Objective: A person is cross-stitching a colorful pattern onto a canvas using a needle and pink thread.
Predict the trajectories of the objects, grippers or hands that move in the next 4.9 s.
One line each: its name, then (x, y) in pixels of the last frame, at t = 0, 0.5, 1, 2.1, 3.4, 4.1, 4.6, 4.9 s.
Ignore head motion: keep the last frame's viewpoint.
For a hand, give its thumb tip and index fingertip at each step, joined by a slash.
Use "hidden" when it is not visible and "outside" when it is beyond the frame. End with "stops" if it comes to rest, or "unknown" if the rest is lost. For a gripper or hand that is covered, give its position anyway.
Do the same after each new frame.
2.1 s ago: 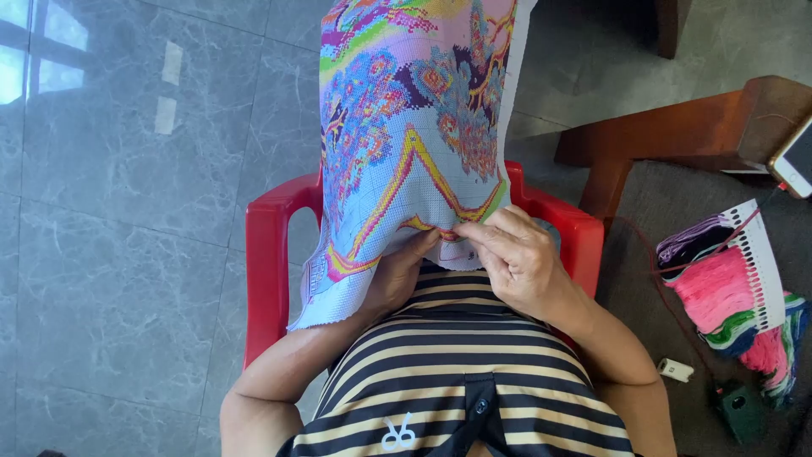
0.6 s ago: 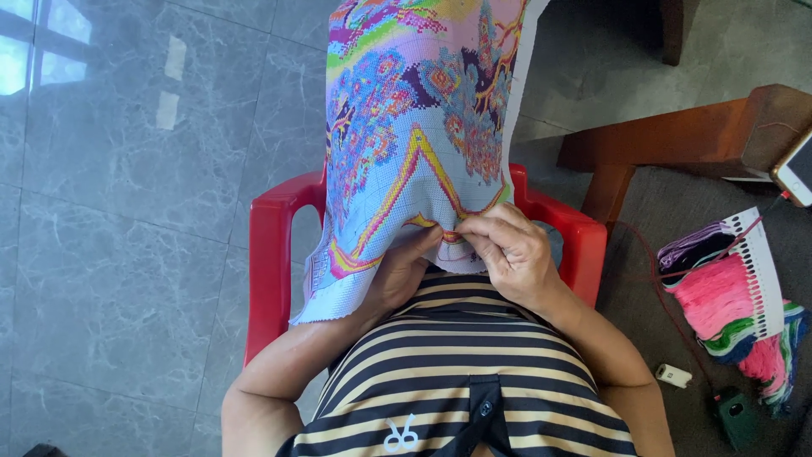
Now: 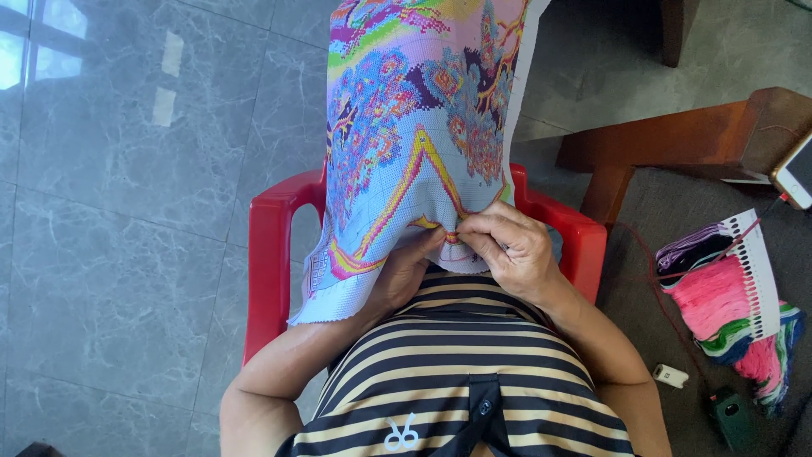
left hand: (447, 222)/(452, 202) (449, 251)/(456, 219) (424, 244)/(448, 204) (449, 227)/(453, 199) (447, 226)/(448, 196) (449, 230)/(449, 202) (447, 231)/(449, 205) (450, 224)/(454, 204)
right hand: (463, 231)/(458, 231) (473, 228)/(466, 224) (486, 230)/(483, 237) (481, 241)/(463, 231) (481, 241)/(468, 239) (478, 239)/(467, 237) stops

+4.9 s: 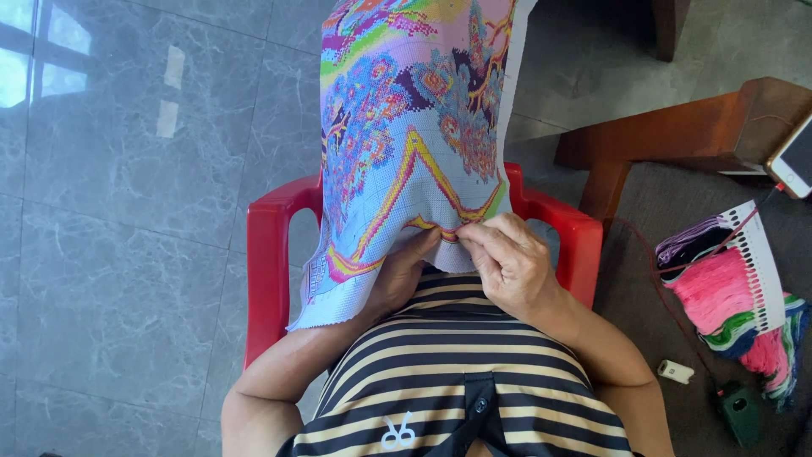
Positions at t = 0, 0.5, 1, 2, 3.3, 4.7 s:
needle with pink thread: (454, 234) (454, 233) (454, 233) (454, 232) (461, 232) (484, 309)
left hand: (442, 222)/(447, 202) (440, 221)/(447, 204) (442, 225)/(444, 199) (443, 221)/(450, 204) (454, 240)/(450, 214) (437, 233)/(428, 197)
right hand: (467, 234)/(458, 233) (465, 234)/(456, 233) (462, 230)/(457, 231) (460, 228)/(455, 230) (463, 233)/(462, 217) (519, 361)/(497, 356)

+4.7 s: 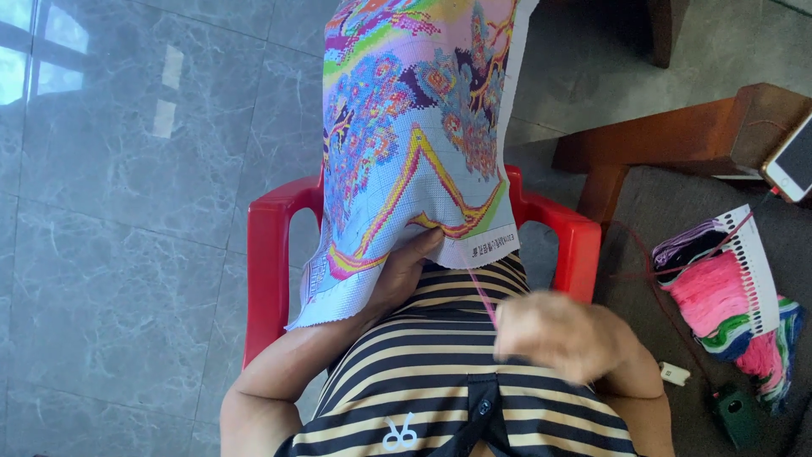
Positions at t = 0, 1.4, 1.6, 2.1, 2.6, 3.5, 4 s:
needle with pink thread: (487, 306) (473, 312) (478, 282) (458, 236) stops
left hand: (440, 232)/(431, 196) (444, 238)/(444, 204) (446, 231)/(452, 204) (449, 231)/(453, 212) stops
right hand: (522, 357)/(501, 353) (513, 370)/(483, 368) (504, 329)/(482, 333) (481, 234)/(466, 231) (478, 235)/(463, 230) (476, 235)/(460, 231) (466, 229)/(459, 229)

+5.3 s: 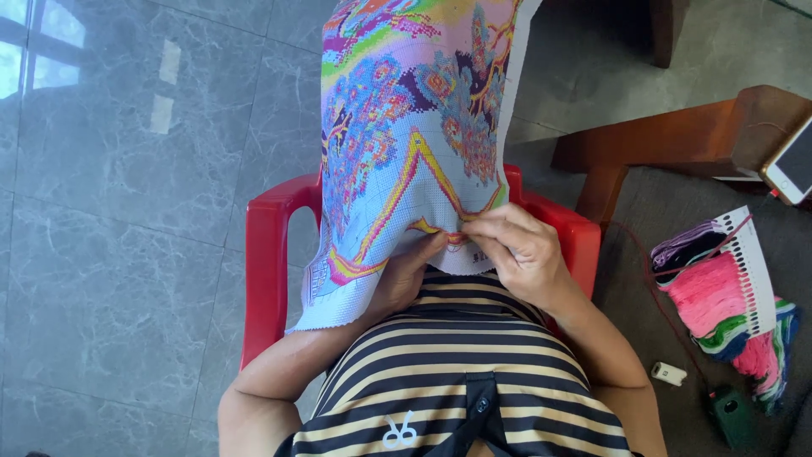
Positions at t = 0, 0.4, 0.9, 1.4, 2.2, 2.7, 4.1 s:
needle with pink thread: (458, 232) (471, 234) (492, 237) (459, 250) (456, 237) stops
left hand: (448, 230)/(454, 219) (425, 247)/(439, 216) (446, 238)/(440, 204) (446, 236)/(446, 209) (446, 228)/(448, 198) (447, 231)/(448, 205) (446, 227)/(452, 207)
right hand: (473, 228)/(464, 232) (455, 245)/(445, 233) (557, 224)/(555, 216) (474, 256)/(460, 258) (474, 242)/(457, 234) (477, 241)/(460, 238) (463, 236)/(461, 237)

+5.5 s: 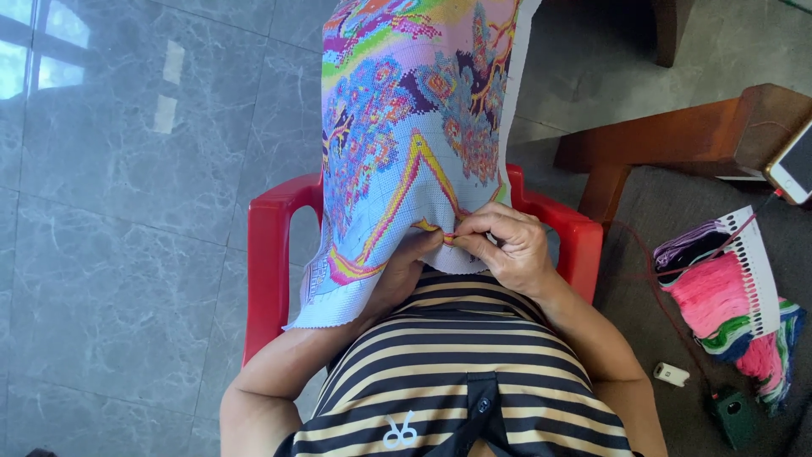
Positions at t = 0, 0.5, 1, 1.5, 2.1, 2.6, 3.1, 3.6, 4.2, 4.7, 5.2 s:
needle with pink thread: (453, 235) (454, 234) (453, 235) (452, 234) (451, 236) (460, 271) (472, 313) (457, 238) stops
left hand: (442, 225)/(451, 213) (444, 220)/(458, 216) (443, 223)/(453, 218) (443, 222)/(455, 216) (454, 229)/(459, 214) (433, 239)/(444, 221) (444, 241)/(451, 215) (444, 234)/(446, 211) stops
right hand: (454, 234)/(456, 235) (468, 233)/(456, 232) (470, 229)/(456, 232) (469, 229)/(454, 230) (452, 233)/(454, 230) (451, 255)/(444, 254) (506, 374)/(493, 380) (474, 244)/(462, 238) stops

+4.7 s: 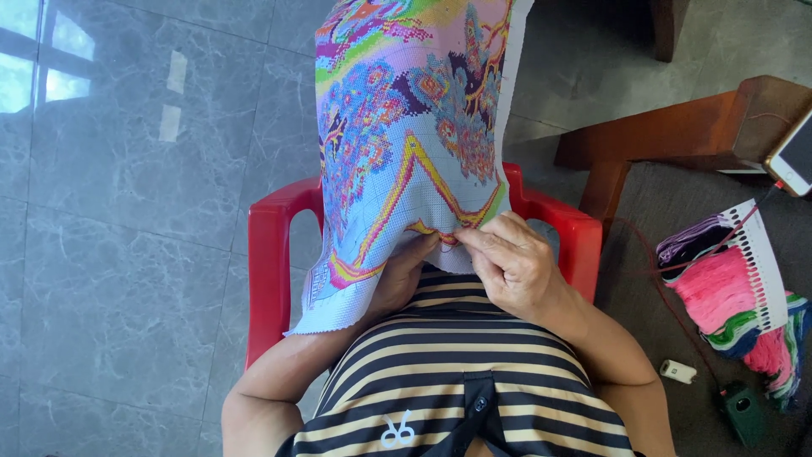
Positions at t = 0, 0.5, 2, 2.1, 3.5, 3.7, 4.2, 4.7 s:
right hand: (471, 237)/(456, 235) (471, 239)/(454, 236) (457, 228)/(452, 231) (456, 229)/(451, 229) (464, 236)/(453, 234) stops

